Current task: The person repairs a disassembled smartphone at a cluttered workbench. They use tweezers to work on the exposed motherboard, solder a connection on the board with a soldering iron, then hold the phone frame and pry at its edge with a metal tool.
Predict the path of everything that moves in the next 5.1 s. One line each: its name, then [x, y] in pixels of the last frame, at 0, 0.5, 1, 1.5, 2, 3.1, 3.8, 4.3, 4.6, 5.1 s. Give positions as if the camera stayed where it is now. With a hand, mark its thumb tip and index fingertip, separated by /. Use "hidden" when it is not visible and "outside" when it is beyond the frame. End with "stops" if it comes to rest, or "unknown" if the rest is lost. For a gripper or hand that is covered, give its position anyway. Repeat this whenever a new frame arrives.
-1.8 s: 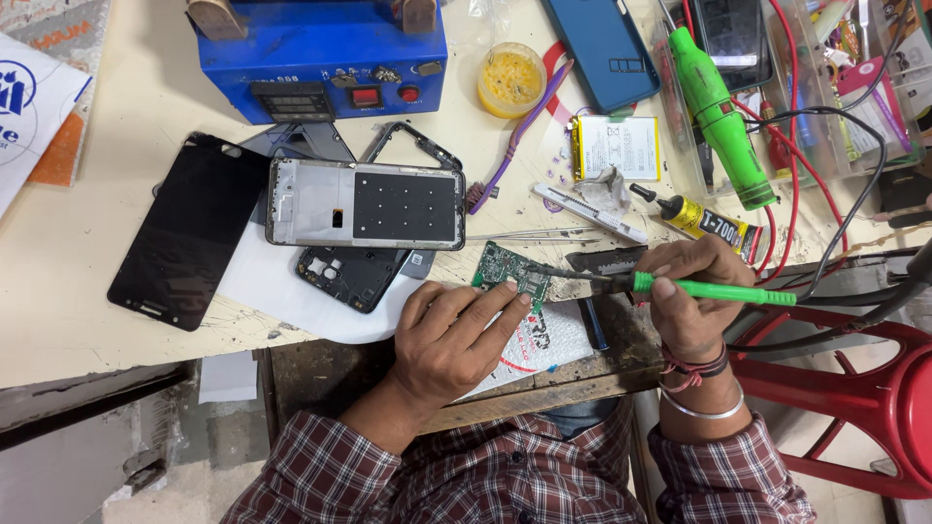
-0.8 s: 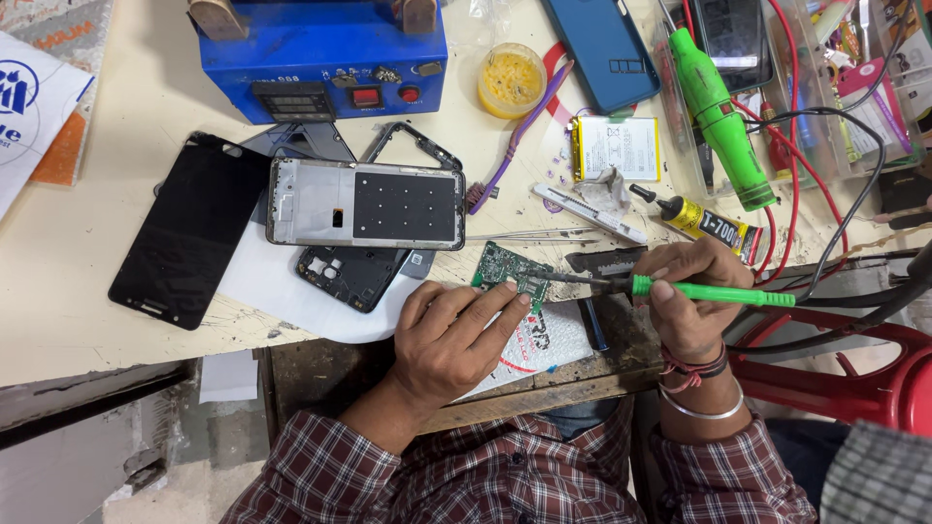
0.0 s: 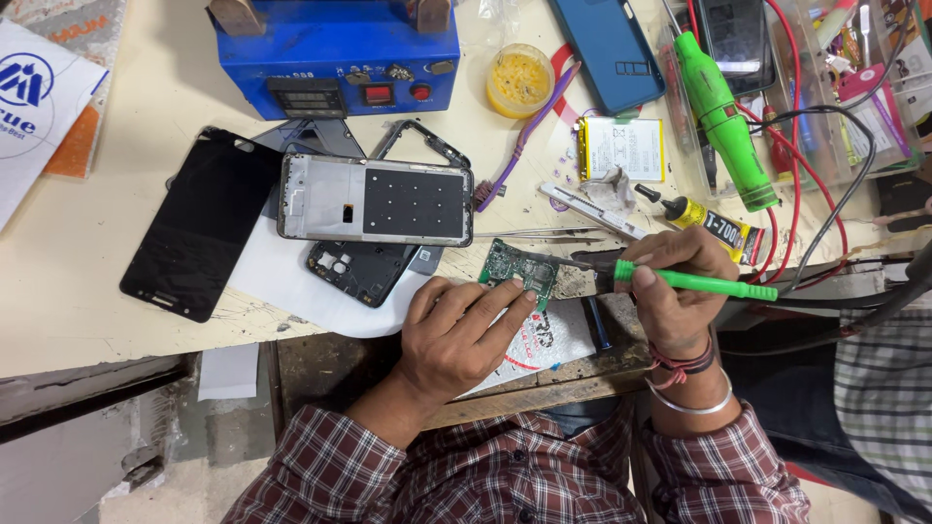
green-handled soldering iron: [645, 275] [643, 276] [646, 273] [669, 273] [784, 332] outside outside outside stops
left hand: [513, 310]/[528, 294] [514, 308]/[529, 293] [513, 308]/[528, 294] [512, 307]/[527, 292] [514, 307]/[516, 297] [493, 308]/[498, 296] [494, 314]/[499, 297] [514, 305]/[514, 293] [522, 307]/[519, 295] [524, 308]/[525, 293]
right hand: [642, 265]/[656, 267] [636, 265]/[651, 268] [638, 264]/[651, 266] [691, 272]/[690, 267] [819, 325]/[804, 334] outside [875, 258]/[831, 264] [767, 106]/[733, 105] [750, 98]/[700, 100] [756, 140]/[735, 88]

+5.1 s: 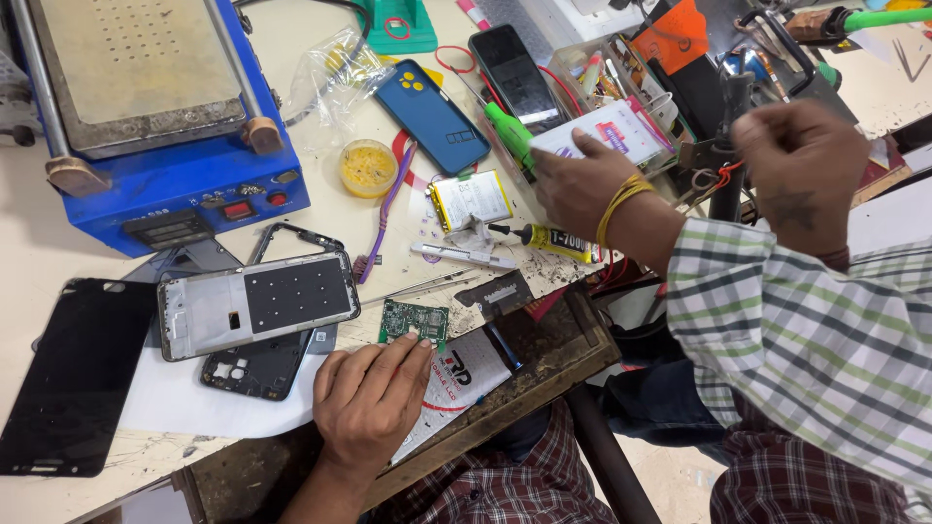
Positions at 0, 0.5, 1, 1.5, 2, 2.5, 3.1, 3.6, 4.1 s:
silver phone frame with black dotted pad: [258, 304] [258, 304] [258, 304] [259, 298] [284, 373] [416, 436] [443, 462] [438, 474] [431, 482]
left hand: [428, 354]/[423, 340] [428, 363]/[426, 349] [396, 375]/[403, 352] [263, 353]/[220, 249] [294, 430]/[202, 350] [400, 486]/[328, 428] [412, 498]/[381, 468] [392, 506]/[384, 497] [384, 512]/[374, 511]
right hand: [575, 165]/[543, 132] [618, 215]/[613, 206] [515, 375]/[511, 363] [496, 386]/[493, 373] [504, 382]/[499, 371] [489, 412]/[476, 400] [521, 422]/[514, 409] [513, 428]/[509, 396] [507, 435]/[502, 401]

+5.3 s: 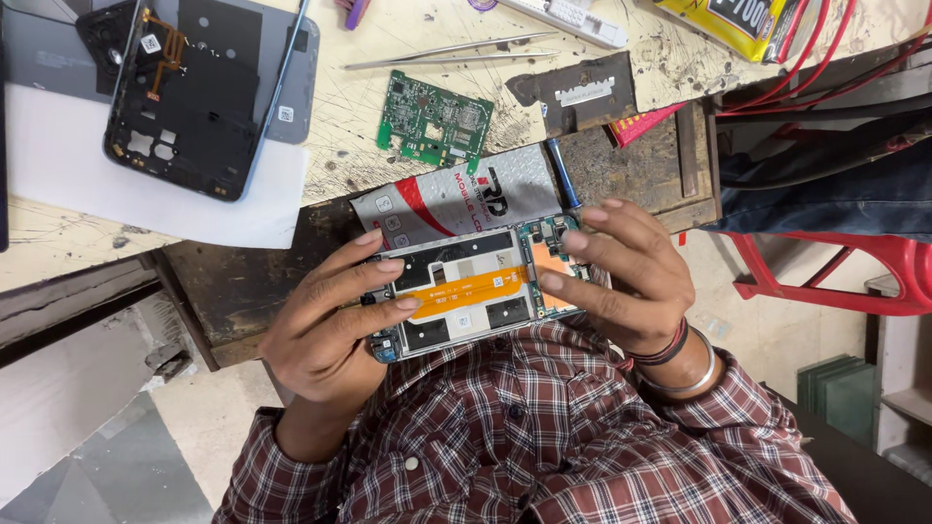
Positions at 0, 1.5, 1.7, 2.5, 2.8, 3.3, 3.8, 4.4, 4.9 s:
silver phone frame with black dotted pad: [475, 290] [417, 316] [390, 299] [442, 310] [447, 313] [463, 314] [480, 308] [491, 326] [492, 331]
metal tweezers: [451, 54] [451, 54] [451, 54] [545, 27] [712, 99] [627, 236] [597, 252] [547, 295] [546, 295]
left hand: [425, 312]/[408, 303] [370, 332]/[414, 252] [343, 294]/[391, 227] [415, 272]/[460, 224] [422, 274]/[467, 227] [445, 283]/[477, 238] [471, 266]/[493, 256] [490, 286]/[501, 279] [492, 291]/[503, 286]
right hand: [555, 287]/[550, 275] [506, 301]/[499, 280] [537, 205]/[539, 167] [574, 38]/[562, 24] [649, 155]/[647, 145] [568, 284]/[576, 254] [520, 266]/[548, 241] [468, 303]/[468, 289] [461, 306]/[465, 292]

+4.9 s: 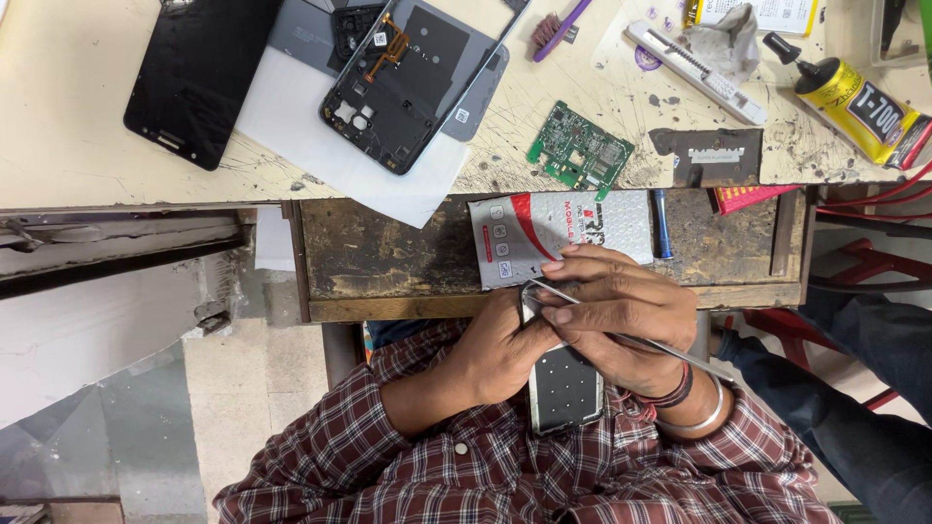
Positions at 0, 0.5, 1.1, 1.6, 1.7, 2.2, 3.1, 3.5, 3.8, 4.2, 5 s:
metal tweezers: [633, 333] [635, 331] [626, 337] [623, 337] [623, 337] [626, 340] [632, 340] [638, 342] [633, 344] [624, 344] [622, 316]
left hand: [572, 320]/[578, 320] [574, 318]/[576, 326] [567, 314]/[578, 305] [562, 315]/[570, 313] [562, 315]/[570, 312] [560, 311]/[573, 315] [565, 313]/[577, 316] [563, 317]/[576, 315] [564, 319]/[570, 318] [567, 317]/[570, 317] [566, 309]/[568, 274]
right hand: [551, 324]/[561, 311] [552, 322]/[561, 308] [541, 321]/[552, 309] [539, 307]/[554, 303] [539, 304]/[555, 301] [542, 304]/[557, 299] [563, 296]/[578, 298] [562, 304]/[576, 303] [551, 309]/[567, 309] [543, 314]/[560, 315] [554, 297]/[566, 298]

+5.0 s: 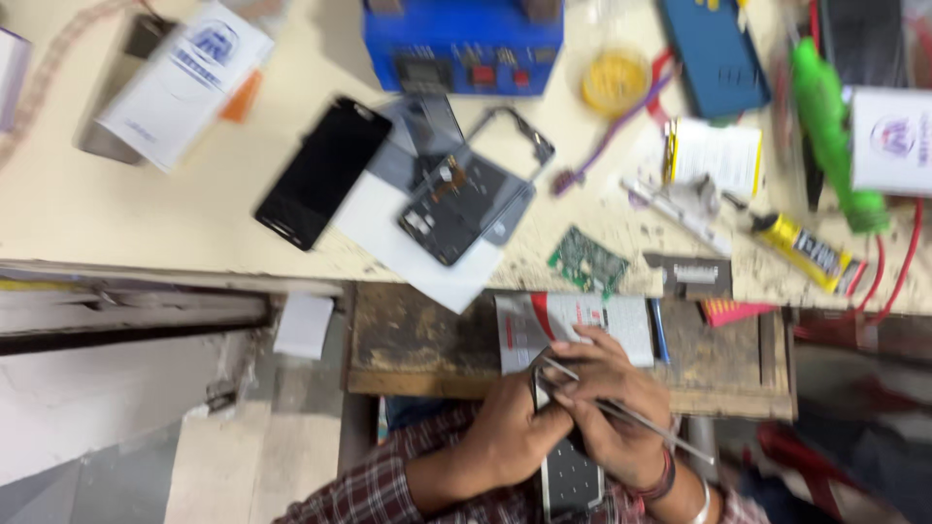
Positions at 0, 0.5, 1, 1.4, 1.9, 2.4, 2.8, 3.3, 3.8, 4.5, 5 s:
silver phone frame with black dotted pad: [568, 442] [556, 400] [562, 372] [571, 359] [580, 343] [579, 355] [581, 354] [578, 386] [568, 403] [559, 423] [557, 434]
metal tweezers: [626, 412] [606, 387] [631, 334] [628, 313] [631, 313] [630, 332] [630, 332] [640, 358] [642, 378] [624, 394] [624, 385]
left hand: [575, 402]/[578, 371] [567, 377]/[566, 325] [557, 354]/[558, 328] [549, 352]/[548, 332] [531, 353]/[526, 335] [509, 372]/[501, 356] [515, 378]/[504, 358] [521, 394]/[513, 370] [532, 375]/[515, 361] [505, 362]/[489, 373] [515, 377]/[500, 376]
right hand: [565, 388]/[576, 389] [569, 370]/[577, 367] [606, 317]/[623, 315] [608, 288]/[613, 298] [605, 290]/[615, 300] [608, 305]/[625, 314] [607, 314]/[618, 322] [600, 339]/[621, 337] [587, 355]/[602, 348] [576, 370]/[589, 370] [582, 371]/[594, 370]

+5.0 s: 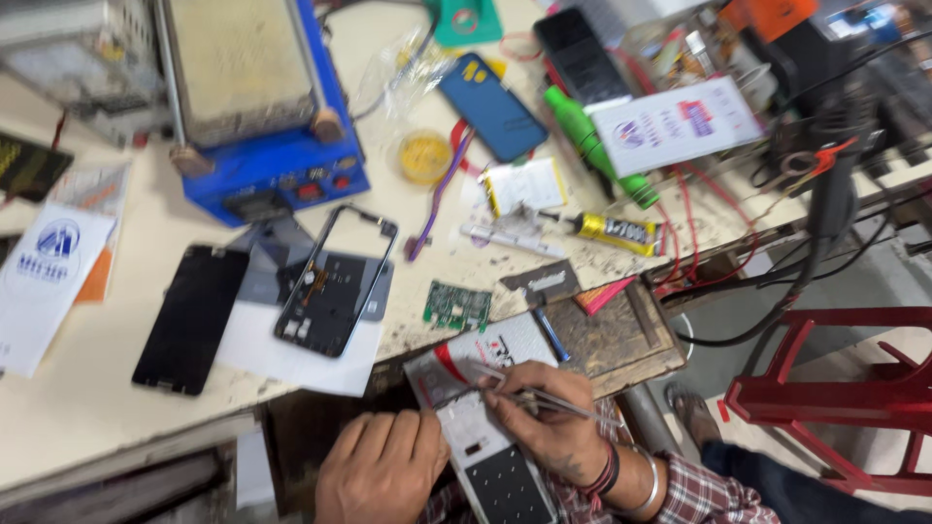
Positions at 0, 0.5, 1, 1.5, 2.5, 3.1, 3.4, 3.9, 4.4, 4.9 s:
metal tweezers: [533, 394] [576, 402] [586, 404] [563, 403] [539, 444] [543, 439] [547, 439] [550, 432] [543, 444] [548, 438]
left hand: [436, 429]/[420, 434] [453, 463]/[435, 442] [418, 438]/[407, 420] [477, 430]/[472, 392] [476, 451]/[465, 400] stops
right hand: [495, 397]/[503, 392] [517, 401]/[531, 387] [521, 406]/[541, 389] [522, 404]/[532, 396] [479, 450]/[485, 440] [481, 446]/[488, 436] [486, 443]/[493, 434] [494, 433]/[504, 428] [481, 454]/[487, 444] [488, 433]/[496, 431]

